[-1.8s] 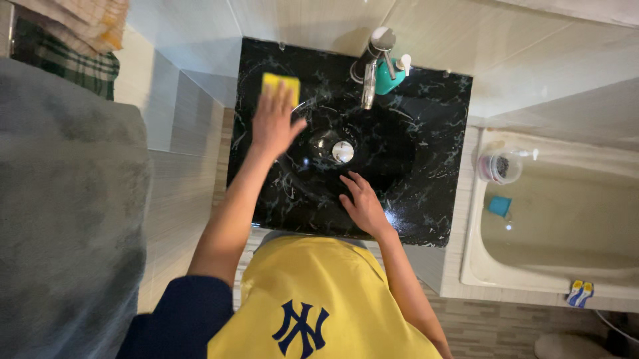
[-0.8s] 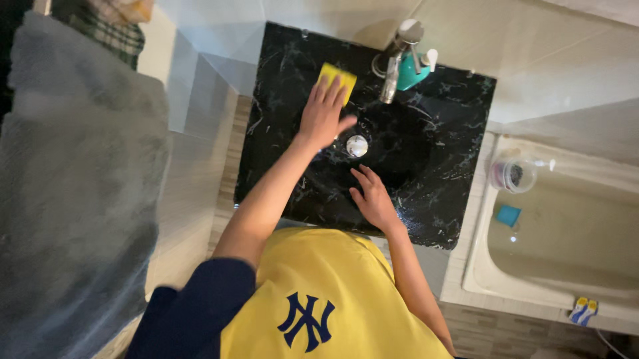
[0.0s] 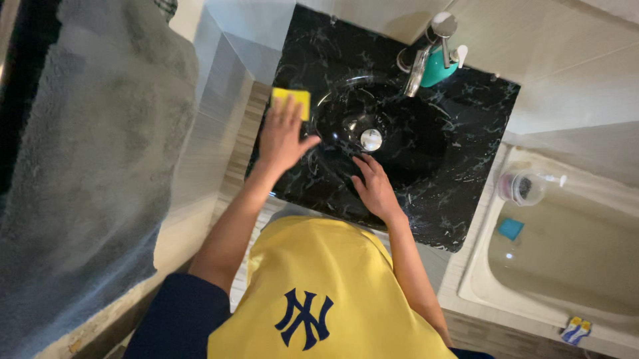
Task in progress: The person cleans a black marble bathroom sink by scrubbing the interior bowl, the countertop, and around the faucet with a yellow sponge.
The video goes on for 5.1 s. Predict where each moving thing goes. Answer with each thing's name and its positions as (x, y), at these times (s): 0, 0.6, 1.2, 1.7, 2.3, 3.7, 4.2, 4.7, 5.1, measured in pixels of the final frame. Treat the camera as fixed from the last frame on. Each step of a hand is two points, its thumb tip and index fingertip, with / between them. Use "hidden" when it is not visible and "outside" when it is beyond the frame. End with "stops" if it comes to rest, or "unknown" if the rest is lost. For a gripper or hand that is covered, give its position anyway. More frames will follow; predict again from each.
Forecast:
yellow sponge: (291, 105) (302, 123) (308, 131) (311, 115) (287, 142) (264, 134) (274, 77) (252, 142) (259, 187)
left hand: (322, 136)/(301, 99) (327, 159)/(304, 122) (330, 168)/(309, 131) (334, 149)/(311, 115) (275, 182)/(267, 165) (259, 169)/(244, 153) (259, 169)/(241, 155) (226, 198)/(211, 181) (226, 198)/(215, 183)
right hand: (354, 179)/(357, 157) (346, 178)/(346, 156) (347, 180)/(347, 157) (337, 176)/(336, 159) (276, 165)/(274, 135) (268, 154)/(258, 132) (264, 107)/(261, 87) (251, 171)/(254, 165) (272, 215)/(250, 204)

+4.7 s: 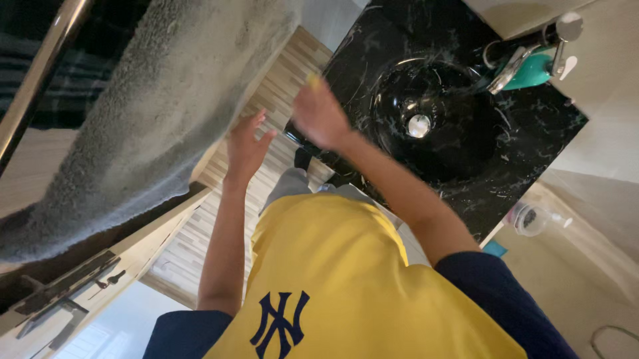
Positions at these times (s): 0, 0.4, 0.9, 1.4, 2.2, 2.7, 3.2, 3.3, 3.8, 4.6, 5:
yellow sponge: (313, 87) (310, 134) (321, 148) (307, 151) (337, 186) (332, 166) (384, 145) (367, 144) (376, 121) (361, 121) (384, 89)
left hand: (274, 134)/(264, 111) (276, 134)/(269, 114) (287, 132)/(287, 117) (289, 133)/(290, 119) (287, 136)/(286, 121) (318, 134)/(320, 120) (337, 140)/(345, 125) (337, 139)/(345, 123) (336, 131)/(344, 112) (335, 114)/(344, 91) (339, 113)/(348, 89)
right hand: (302, 117)/(306, 112) (312, 167)/(295, 149) (312, 183)/(312, 148) (300, 195)/(297, 157) (348, 213)/(342, 198) (317, 201)/(317, 170) (349, 164)/(375, 140) (334, 172)/(360, 140) (340, 143)/(366, 114) (344, 147)/(358, 118) (355, 104)/(382, 85)

